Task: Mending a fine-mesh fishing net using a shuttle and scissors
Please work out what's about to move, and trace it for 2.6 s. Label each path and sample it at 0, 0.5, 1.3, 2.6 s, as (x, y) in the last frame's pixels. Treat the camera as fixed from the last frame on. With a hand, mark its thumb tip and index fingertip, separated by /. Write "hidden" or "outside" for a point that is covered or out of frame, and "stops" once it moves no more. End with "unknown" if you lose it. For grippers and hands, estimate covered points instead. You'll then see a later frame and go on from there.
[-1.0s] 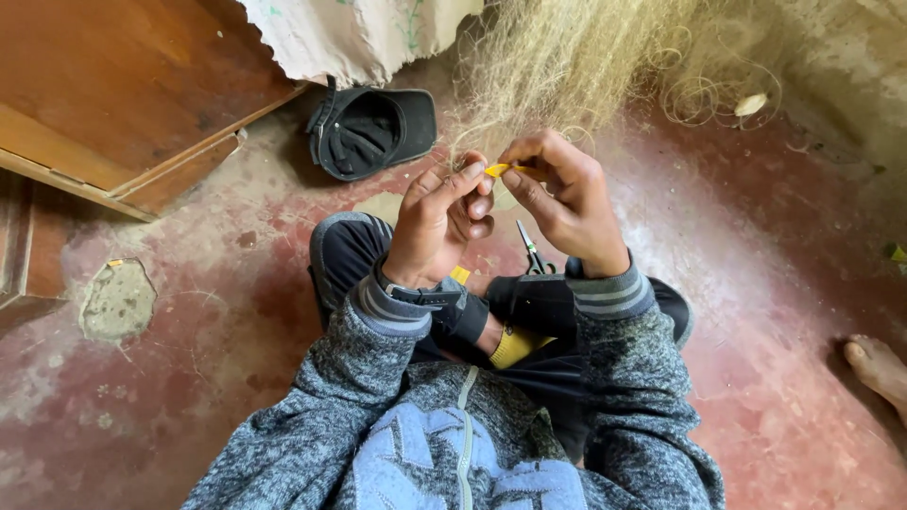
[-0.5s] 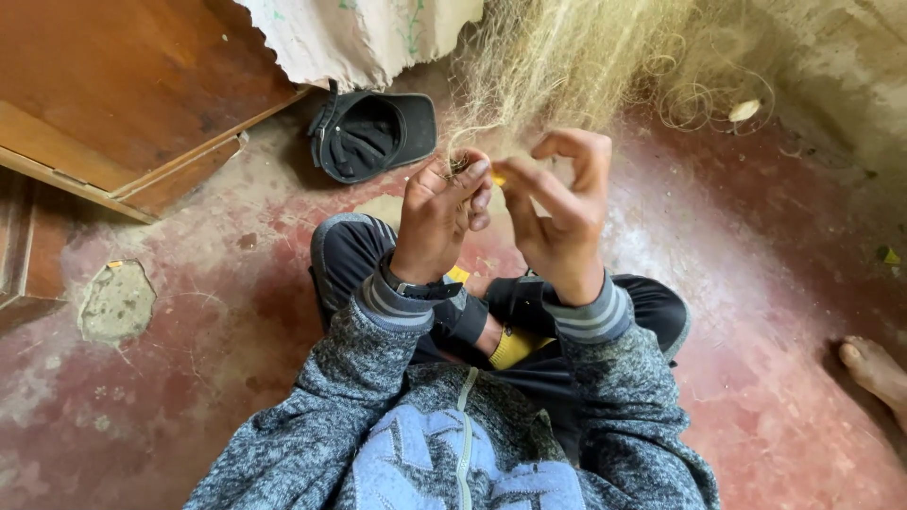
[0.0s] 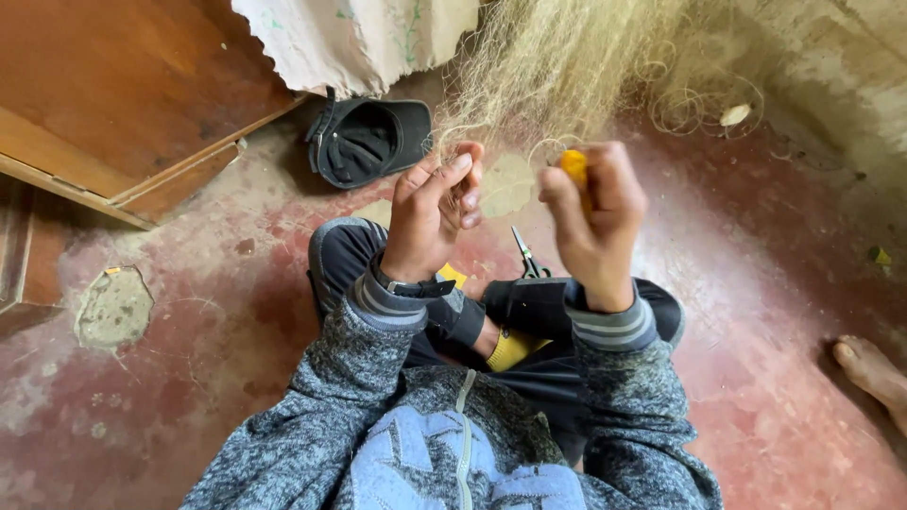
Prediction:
yellow netting shuttle: (574, 167) (522, 207) (553, 210) (518, 215)
pale fine-mesh fishing net: (560, 68) (568, 76) (557, 79) (546, 85)
left hand: (468, 158)/(482, 149) (485, 162)/(493, 153) (464, 170)/(475, 160) (414, 184)/(430, 216)
right hand: (553, 168)/(564, 164) (515, 213)/(504, 197) (567, 196)/(541, 198) (526, 210)/(514, 219)

